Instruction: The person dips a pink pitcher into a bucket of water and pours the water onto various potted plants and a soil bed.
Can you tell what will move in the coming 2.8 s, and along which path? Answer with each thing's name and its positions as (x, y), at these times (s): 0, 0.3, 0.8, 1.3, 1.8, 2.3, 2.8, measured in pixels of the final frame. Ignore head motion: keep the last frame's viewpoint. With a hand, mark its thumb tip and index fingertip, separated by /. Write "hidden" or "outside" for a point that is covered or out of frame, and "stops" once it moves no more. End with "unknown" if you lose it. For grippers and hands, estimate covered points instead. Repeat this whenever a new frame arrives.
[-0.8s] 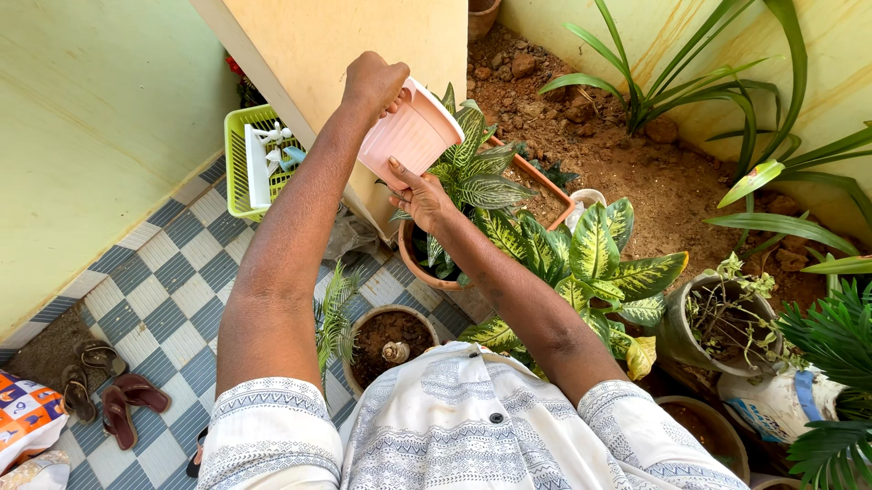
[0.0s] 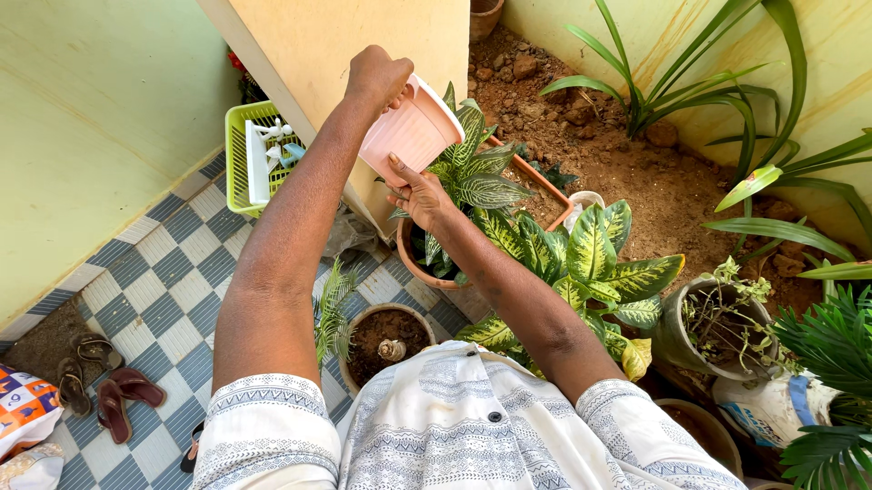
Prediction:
pink plastic pitcher: (411, 132) (412, 132) (417, 153) (424, 164) (442, 180) (466, 168) (491, 142)
left hand: (400, 73)/(400, 87) (399, 74)/(399, 89) (382, 114)/(394, 131) (407, 137)/(418, 146) (437, 149)/(448, 159) (423, 192)/(427, 194) (478, 177)/(463, 157)
right hand: (397, 159)/(394, 167) (397, 160)/(395, 167) (425, 177)/(454, 158) (420, 171)/(425, 167) (453, 166)/(447, 169) (486, 144)/(480, 150) (512, 103)/(510, 113)

